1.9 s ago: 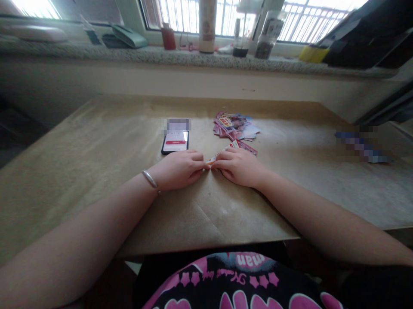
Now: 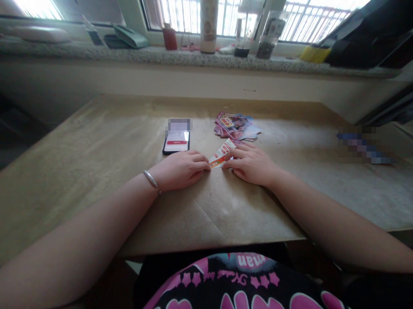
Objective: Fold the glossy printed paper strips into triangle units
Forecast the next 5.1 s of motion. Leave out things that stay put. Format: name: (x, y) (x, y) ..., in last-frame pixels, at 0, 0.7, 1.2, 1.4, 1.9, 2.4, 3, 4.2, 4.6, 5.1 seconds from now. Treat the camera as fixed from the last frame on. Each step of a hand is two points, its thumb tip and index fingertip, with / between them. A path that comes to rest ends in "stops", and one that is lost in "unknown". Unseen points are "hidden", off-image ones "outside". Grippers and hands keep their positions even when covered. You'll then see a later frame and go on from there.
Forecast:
folded glossy printed paper square: (223, 154) (225, 155) (228, 156) (228, 156) (229, 157) (229, 156) (230, 156) (223, 165) stops
left hand: (202, 171)/(210, 172) (200, 170)/(206, 173) (198, 170)/(206, 173) (198, 170)/(206, 174) (194, 169)/(202, 174) (194, 168)/(202, 174) (194, 168)/(203, 174) (203, 169)/(216, 165) (204, 171)/(215, 168) (204, 171)/(217, 170)
right hand: (231, 167)/(224, 168) (242, 165)/(233, 168) (248, 165)/(238, 167) (251, 164)/(239, 167) (259, 164)/(244, 168) (264, 164)/(248, 167) (265, 164)/(252, 169) (242, 162)/(235, 158) (235, 154)/(226, 154) (238, 153)/(234, 156)

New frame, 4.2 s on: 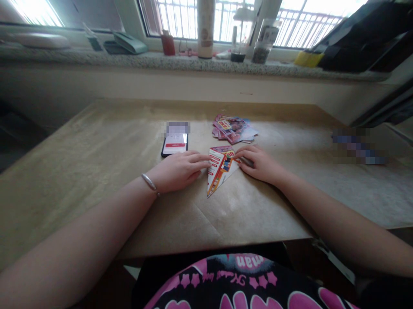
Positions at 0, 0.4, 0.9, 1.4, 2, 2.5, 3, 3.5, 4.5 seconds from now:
folded glossy printed paper square: (220, 167) (218, 166) (219, 166) (223, 169) (221, 170) (219, 171) (219, 173) (218, 170) (214, 162)
left hand: (201, 172)/(214, 167) (202, 173)/(213, 170) (202, 173)/(214, 172) (201, 174)/(214, 172) (202, 174)/(214, 171) (199, 175)/(214, 168) (202, 168)/(220, 167) (200, 168)/(205, 170) (195, 169)/(204, 166)
right hand: (239, 164)/(232, 160) (232, 157)/(224, 156) (235, 155)/(231, 158) (235, 166)/(243, 169) (233, 167)/(222, 156) (228, 166)/(218, 155) (227, 165)/(214, 154) (227, 166)/(218, 162) (228, 174)/(218, 168)

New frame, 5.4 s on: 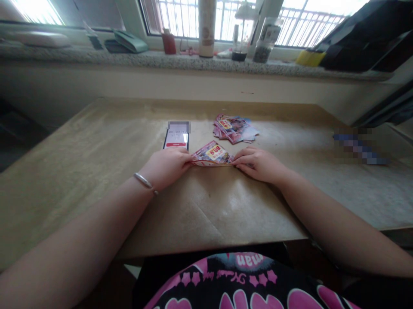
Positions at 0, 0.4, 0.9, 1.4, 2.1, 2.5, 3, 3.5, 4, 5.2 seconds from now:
folded glossy printed paper square: (212, 155) (213, 152) (212, 154) (212, 154) (216, 161) (215, 163) (213, 160) stops
left hand: (192, 164)/(191, 165) (194, 159)/(185, 162) (195, 158)/(187, 158) (190, 158)/(186, 157) (197, 167)/(204, 169) (202, 170)/(211, 173) (202, 176)/(209, 176) (204, 179)/(204, 177) (216, 170)/(205, 178) (206, 165)/(198, 169)
right hand: (237, 165)/(233, 168) (233, 158)/(238, 164) (229, 162)/(237, 160) (235, 162)/(236, 161) (239, 170)/(236, 172) (237, 170)/(231, 172) (232, 172)/(229, 175) (233, 168)/(230, 171) (227, 166)/(226, 169) (229, 168)/(224, 169)

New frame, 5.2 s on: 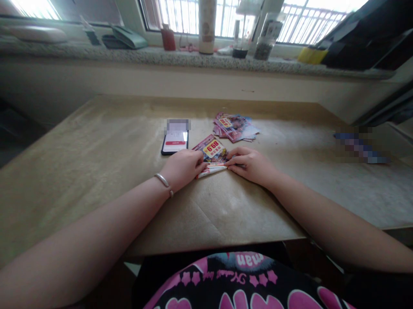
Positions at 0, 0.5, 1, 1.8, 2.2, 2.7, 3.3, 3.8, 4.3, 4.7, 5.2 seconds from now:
left hand: (206, 164)/(197, 167) (203, 166)/(203, 169) (206, 169)/(206, 170) (210, 172)/(209, 169) (212, 174)/(211, 170) (213, 174)/(214, 170) (213, 178)/(219, 168) (213, 177)/(219, 169) (214, 178)/(221, 169) stops
right hand: (229, 167)/(224, 167) (228, 167)/(221, 166) (228, 167)/(219, 166) (228, 167)/(219, 166) (232, 166)/(225, 167) (236, 164)/(231, 167) (241, 162)/(236, 164) (237, 165)/(229, 167) (237, 164)/(230, 167) (231, 169)/(223, 171) (231, 170)/(222, 171)

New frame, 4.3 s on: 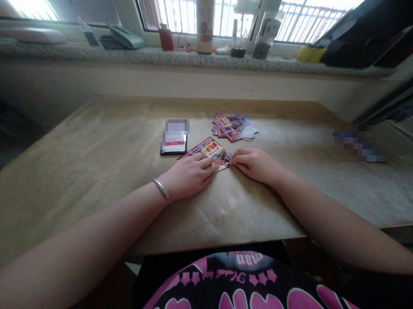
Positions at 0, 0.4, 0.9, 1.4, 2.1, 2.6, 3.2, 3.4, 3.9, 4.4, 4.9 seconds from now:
left hand: (212, 178)/(219, 169) (214, 179)/(220, 168) (213, 180)/(221, 170) (212, 180)/(219, 171) (213, 180)/(220, 172) (212, 180)/(219, 172) (212, 179)/(220, 171) (212, 181)/(220, 170) (213, 180)/(221, 171) (209, 181)/(217, 174) (206, 178)/(213, 177)
right hand: (235, 163)/(228, 166) (229, 169)/(222, 171) (229, 170)/(221, 171) (236, 168)/(226, 170) (251, 164)/(239, 165) (255, 163)/(243, 164) (242, 169)/(230, 168) (238, 171)/(224, 170) stops

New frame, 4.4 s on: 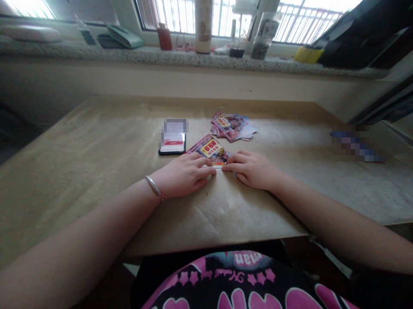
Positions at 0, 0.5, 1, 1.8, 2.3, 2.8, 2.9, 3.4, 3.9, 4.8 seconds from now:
folded glossy printed paper square: (210, 154) (210, 155) (210, 156) (210, 156) (210, 156) (210, 156) (210, 156) (217, 155) (223, 157) (219, 154)
left hand: (208, 180)/(215, 173) (204, 177)/(212, 177) (193, 175)/(203, 181) (183, 175)/(195, 185) (190, 176)/(206, 177) (189, 177)/(198, 183) (189, 178)/(197, 184) (200, 177)/(210, 176) (205, 179)/(214, 172) (205, 172)/(216, 166)
right hand: (234, 171)/(222, 170) (235, 171)/(222, 170) (236, 170)/(223, 170) (236, 170)/(222, 171) (234, 171)/(221, 171) (244, 164)/(234, 167) (247, 162)/(239, 166) (248, 155)/(242, 157) (240, 157)/(243, 154) (234, 165)/(223, 161)

